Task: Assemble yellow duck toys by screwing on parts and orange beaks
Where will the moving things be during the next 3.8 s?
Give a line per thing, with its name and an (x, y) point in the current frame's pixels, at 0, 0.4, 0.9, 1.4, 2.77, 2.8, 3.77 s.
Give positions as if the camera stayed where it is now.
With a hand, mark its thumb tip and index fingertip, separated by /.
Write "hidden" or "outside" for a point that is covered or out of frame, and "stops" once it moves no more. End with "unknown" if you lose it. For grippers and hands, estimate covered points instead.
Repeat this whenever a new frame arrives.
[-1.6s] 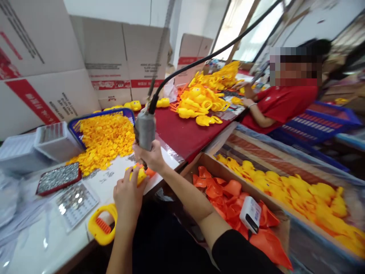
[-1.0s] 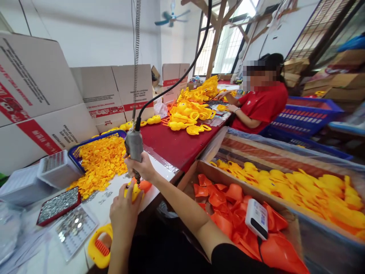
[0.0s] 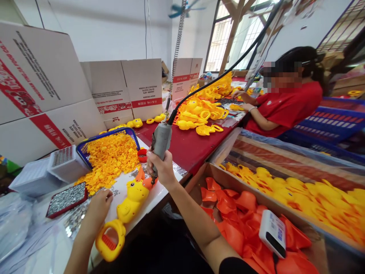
gray electric screwdriver: (160, 145) (160, 145) (163, 143) (172, 142) (162, 142) (159, 141) (135, 144)
left hand: (111, 196)/(113, 199) (108, 197)/(110, 202) (103, 195)/(106, 194) (143, 193)/(142, 189) (146, 193)/(130, 180) (146, 193)/(130, 181) (146, 191)/(134, 181)
right hand: (146, 152)/(149, 153) (146, 151)/(150, 153) (149, 148)/(152, 150) (153, 150)/(154, 152) (142, 148)/(145, 152) (139, 148)/(143, 152) (119, 157)/(126, 161)

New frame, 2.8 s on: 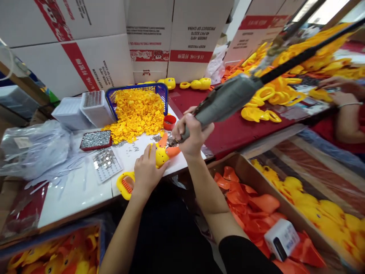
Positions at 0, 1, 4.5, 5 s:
gray electric screwdriver: (220, 104) (170, 103) hidden hidden
yellow duck toy with orange beak: (150, 164) (151, 164) hidden (70, 216)
right hand: (186, 107)/(186, 115) (155, 113)/(159, 121) (86, 206)/(81, 201) (98, 201)/(97, 204)

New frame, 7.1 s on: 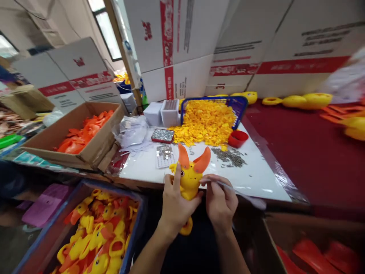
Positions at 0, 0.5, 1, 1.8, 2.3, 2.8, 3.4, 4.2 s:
yellow duck toy with orange beak: (189, 186) (200, 194) (200, 192) (200, 193) (203, 195) (202, 200) (208, 199) (212, 200)
white plastic stick with round end: (242, 195) (228, 206) (220, 202) (206, 209) (198, 203) (207, 202) (200, 198) (203, 200)
left hand: (196, 194)/(178, 167) (202, 194)/(189, 171) (199, 194)/(190, 172) (203, 197)/(188, 172) (202, 199)/(191, 174) (186, 175)/(188, 187) (191, 179)/(187, 193) (194, 183)/(193, 196)
right hand: (211, 183)/(205, 180) (211, 188)/(204, 184) (208, 188)/(201, 182) (210, 189)/(203, 187) (208, 182)/(214, 174) (212, 181)/(210, 176) (209, 181)/(212, 185) (213, 179)/(215, 168)

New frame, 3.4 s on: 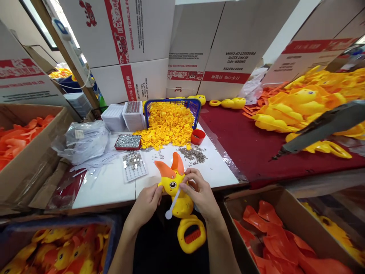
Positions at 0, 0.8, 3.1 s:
right hand: (180, 182)/(182, 184) (183, 178)/(183, 165) (157, 188)/(155, 187)

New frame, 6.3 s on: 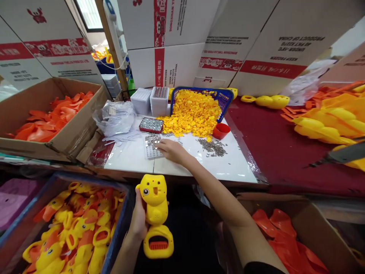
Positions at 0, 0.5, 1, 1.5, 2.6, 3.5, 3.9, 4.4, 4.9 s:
yellow duck toy without beak: (156, 211) (154, 217) (152, 221) (149, 225) (145, 233) (142, 218) (152, 217) (163, 219) (156, 226)
right hand: (158, 150)/(155, 151) (159, 148)/(156, 150) (157, 145)/(156, 149) (160, 193)/(156, 196) (157, 202)/(163, 195) (153, 189)/(152, 192) (162, 194)/(160, 195) (159, 196)/(157, 188) (211, 140)/(207, 143)

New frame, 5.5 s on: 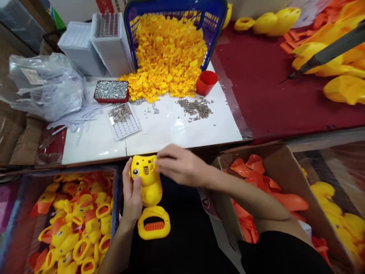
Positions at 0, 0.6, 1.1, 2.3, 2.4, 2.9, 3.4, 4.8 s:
yellow duck toy without beak: (151, 193) (160, 181) (168, 169) (167, 156) (166, 155) (168, 158) (165, 161) (189, 157)
small yellow battery cover: (155, 162) (164, 161) (173, 140) hidden hidden hidden hidden hidden
left hand: (136, 172)/(130, 159) (160, 164)/(140, 145) (165, 143)/(156, 133) (166, 138)/(169, 132) (166, 138)/(169, 132) (170, 141)/(175, 138) (166, 137)/(167, 136) (198, 133)/(198, 134)
right hand: (163, 161)/(157, 159) (167, 183)/(159, 165) (174, 146)/(171, 143) (172, 129)/(172, 134) (171, 131)/(171, 136) (183, 139)/(177, 135) outside (289, 79)/(289, 82)

